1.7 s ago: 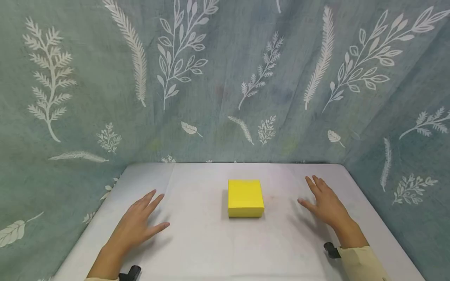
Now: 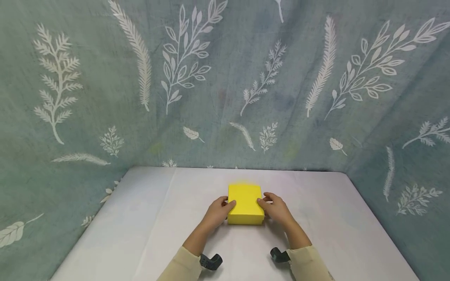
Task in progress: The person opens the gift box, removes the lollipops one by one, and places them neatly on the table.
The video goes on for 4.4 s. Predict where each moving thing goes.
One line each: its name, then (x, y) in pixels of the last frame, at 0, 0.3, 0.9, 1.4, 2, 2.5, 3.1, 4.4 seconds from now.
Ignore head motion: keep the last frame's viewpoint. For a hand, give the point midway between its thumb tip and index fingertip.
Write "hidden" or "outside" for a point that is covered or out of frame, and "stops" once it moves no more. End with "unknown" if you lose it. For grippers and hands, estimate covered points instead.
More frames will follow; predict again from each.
yellow gift box lid: (245, 201) (246, 201) (248, 202) (249, 201) (248, 199) (248, 197) (245, 196) (214, 202)
left hand: (223, 198) (224, 198) (225, 199) (225, 199) (225, 197) (224, 196) (221, 191) (188, 196)
right hand: (252, 194) (251, 196) (253, 198) (253, 197) (254, 195) (255, 193) (251, 193) (220, 203)

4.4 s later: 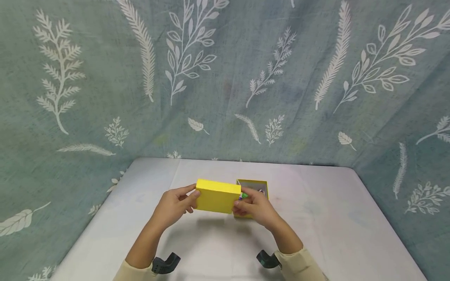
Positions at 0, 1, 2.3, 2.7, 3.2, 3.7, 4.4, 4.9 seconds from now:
yellow gift box lid: (217, 196) (194, 202) (191, 206) stops
left hand: (192, 189) (168, 203) (165, 209) (165, 200) (203, 194) (230, 192) stops
right hand: (224, 196) (201, 206) (198, 210) (199, 212) (207, 213) (232, 192) (234, 192) (231, 194)

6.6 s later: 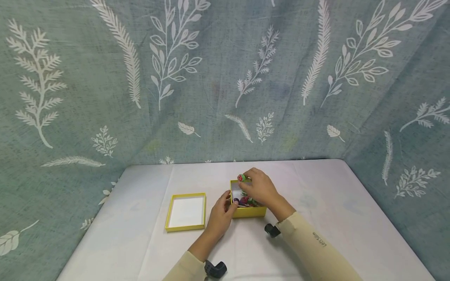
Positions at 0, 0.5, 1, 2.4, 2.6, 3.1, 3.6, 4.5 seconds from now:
green lollipop: (244, 179) (245, 174) (248, 173) (276, 179) (278, 181) (279, 185) stops
right hand: (232, 179) (234, 174) (237, 172) (264, 178) (267, 181) (268, 185) stops

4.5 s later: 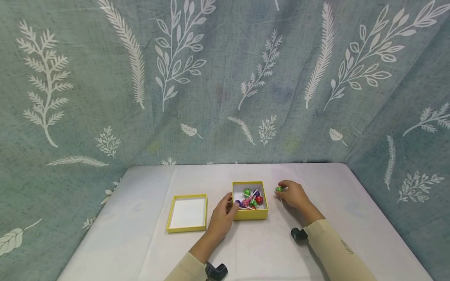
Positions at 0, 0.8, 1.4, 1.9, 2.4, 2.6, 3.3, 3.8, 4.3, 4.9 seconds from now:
green lollipop: (247, 192) (247, 192) hidden hidden (243, 195) (242, 194) (242, 192) (242, 187) (246, 181) (255, 175)
right hand: (268, 188) (250, 179) (231, 190) (235, 187) (231, 193) (231, 195) (230, 191) (231, 186) (235, 180) (245, 174)

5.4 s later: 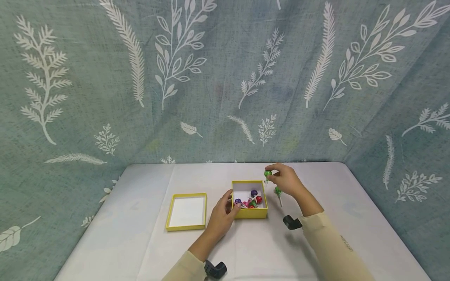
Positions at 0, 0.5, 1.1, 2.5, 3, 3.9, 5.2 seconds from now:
green lollipop: (267, 174) (281, 179) (289, 185) (288, 190) stops
purple lollipop: (254, 193) (254, 193) (254, 193) (254, 193) (254, 193) (254, 193) (242, 194)
right hand: (257, 173) (270, 177) (279, 184) (278, 185) (269, 179) (238, 182) (230, 196)

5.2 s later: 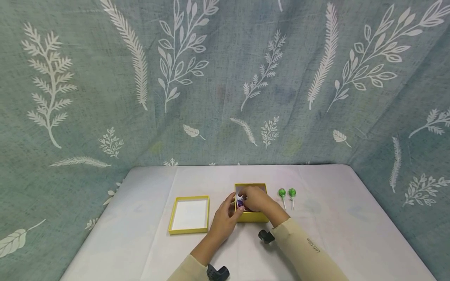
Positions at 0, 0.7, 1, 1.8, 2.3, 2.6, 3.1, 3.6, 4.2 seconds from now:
purple lollipop: (245, 197) hidden hidden (259, 183) (271, 180) (280, 182) (292, 184) (299, 188) (302, 190)
right hand: (233, 199) (233, 190) (236, 188) (247, 184) (259, 181) (267, 182) (279, 184) (288, 188) (290, 189)

